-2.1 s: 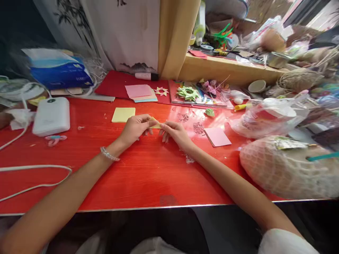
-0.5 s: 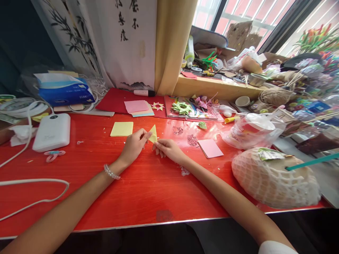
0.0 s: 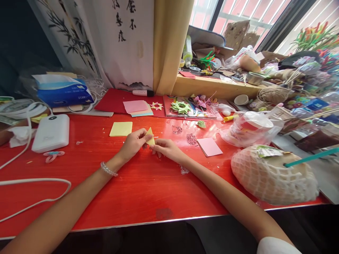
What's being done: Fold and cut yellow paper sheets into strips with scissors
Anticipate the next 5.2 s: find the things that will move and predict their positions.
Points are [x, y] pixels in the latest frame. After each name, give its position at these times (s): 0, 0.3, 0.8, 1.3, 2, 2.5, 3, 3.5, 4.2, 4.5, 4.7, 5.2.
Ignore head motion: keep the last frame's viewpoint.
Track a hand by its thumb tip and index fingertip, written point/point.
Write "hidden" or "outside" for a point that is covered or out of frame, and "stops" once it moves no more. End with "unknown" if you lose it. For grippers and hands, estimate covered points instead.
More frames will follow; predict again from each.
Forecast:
small folded yellow paper: [150, 138] [150, 144] [147, 143] [150, 136] [152, 134] [151, 141] [155, 134] [156, 136] [157, 134] [156, 136] stops
left hand: [154, 134]/[148, 141] [155, 135]/[149, 140] [150, 132]/[146, 141] [154, 134]/[150, 141] [149, 128]/[152, 130] [152, 131]/[144, 138] [149, 126]/[150, 136] [156, 136]/[156, 136] [153, 136]/[157, 132] [154, 139]/[158, 130] [155, 139]/[156, 131] [154, 134]/[150, 133]
right hand: [151, 145]/[152, 151] [150, 145]/[156, 153] [150, 146]/[157, 153] [153, 142]/[156, 149] [158, 135]/[160, 143] [157, 135]/[154, 147] [158, 133]/[154, 131] [151, 143]/[148, 136] [163, 130]/[159, 128] [160, 138]/[159, 125] [160, 137]/[159, 126] [157, 137]/[159, 128]

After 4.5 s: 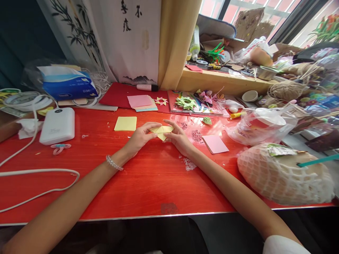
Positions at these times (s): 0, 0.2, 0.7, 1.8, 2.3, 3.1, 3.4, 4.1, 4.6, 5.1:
small folded yellow paper: [162, 131] [161, 132] [160, 133] [165, 131] [157, 132] [141, 135] [148, 143] hidden hidden hidden
left hand: [160, 134]/[163, 125] [160, 134]/[161, 126] [159, 129]/[155, 129] [168, 148]/[170, 138] [140, 117]/[138, 132] [143, 138]/[145, 141] [153, 140]/[157, 138] [163, 144]/[173, 145] [164, 147]/[171, 127] [165, 146]/[166, 135]
right hand: [165, 134]/[164, 121] [166, 133]/[165, 121] [163, 132]/[164, 124] [162, 138]/[160, 138] [164, 130]/[159, 137] [160, 136]/[155, 136] [156, 144]/[152, 140] [157, 148]/[149, 135] [158, 139]/[158, 144] [159, 139]/[162, 144]

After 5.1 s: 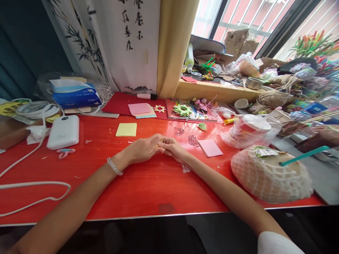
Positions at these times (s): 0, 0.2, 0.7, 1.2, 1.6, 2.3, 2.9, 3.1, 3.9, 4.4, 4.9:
small folded yellow paper: hidden [159, 148] [158, 143] hidden hidden [217, 131] stops
stack of multicolored paper squares: [141, 110] [141, 110] [141, 110] [141, 110] [141, 110] [151, 111] [160, 112] [170, 126] [166, 131] [168, 131] [165, 129]
left hand: [163, 150]/[165, 140] [162, 152]/[163, 139] [161, 145]/[160, 142] [155, 140]/[152, 143] [152, 124]/[148, 115] unknown
right hand: [158, 144]/[161, 148] [159, 143]/[163, 149] [159, 142]/[162, 148] [161, 135]/[153, 145] [183, 127]/[176, 125] [189, 130]/[189, 122] [171, 131]/[173, 120] [173, 130]/[173, 121] [173, 133]/[173, 128] [175, 129]/[173, 126] [171, 133]/[172, 127]

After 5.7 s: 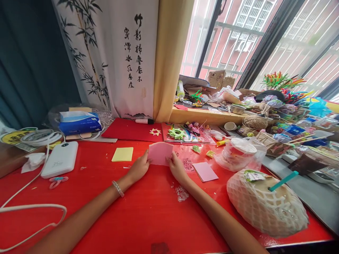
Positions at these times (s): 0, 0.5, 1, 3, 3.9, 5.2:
stack of multicolored paper squares: [160, 153] [158, 152] [158, 151] hidden [133, 125] [133, 125]
green origami star ring: [177, 133] [177, 133] [177, 133] hidden hidden [159, 125]

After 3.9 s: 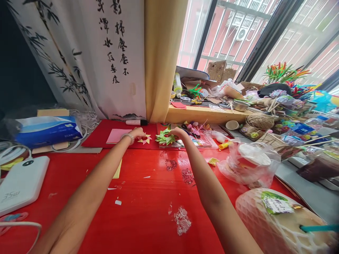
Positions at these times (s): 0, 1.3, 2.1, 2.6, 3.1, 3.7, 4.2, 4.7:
green origami star ring: hidden [153, 130] [145, 127] [146, 132] [142, 134] [145, 134] stops
left hand: [148, 134]/[146, 134] [153, 127]/[153, 126] [146, 135]/[142, 121] [142, 134]/[141, 129] [121, 144]/[122, 136] [113, 132]/[119, 124] [120, 140]/[122, 137] [117, 137]/[121, 136]

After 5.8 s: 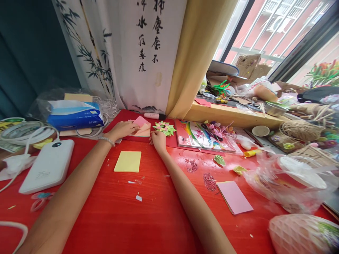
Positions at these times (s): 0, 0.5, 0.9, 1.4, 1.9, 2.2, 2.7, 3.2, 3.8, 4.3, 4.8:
stack of multicolored paper squares: [140, 127] [139, 121] [139, 117] [133, 124] [135, 124] [129, 124] stops
colorful plastic paper packet: [204, 138] [204, 138] [204, 138] [204, 138] [204, 138] [198, 136] [200, 133] [205, 129] [219, 99] [196, 50] [204, 53]
bunch of pink paper flowers: [217, 130] [217, 130] [217, 130] [217, 130] [217, 130] [218, 127] [219, 129] [223, 129] [237, 134] [236, 135] hidden
right hand: [154, 135]/[149, 137] [153, 133]/[149, 135] [153, 134]/[149, 132] [153, 133]/[148, 132] [180, 109]/[175, 106] [209, 125]/[211, 121] [214, 132]/[217, 130] [223, 133]/[221, 129] [248, 130]/[248, 129] [239, 141]/[245, 140] unknown

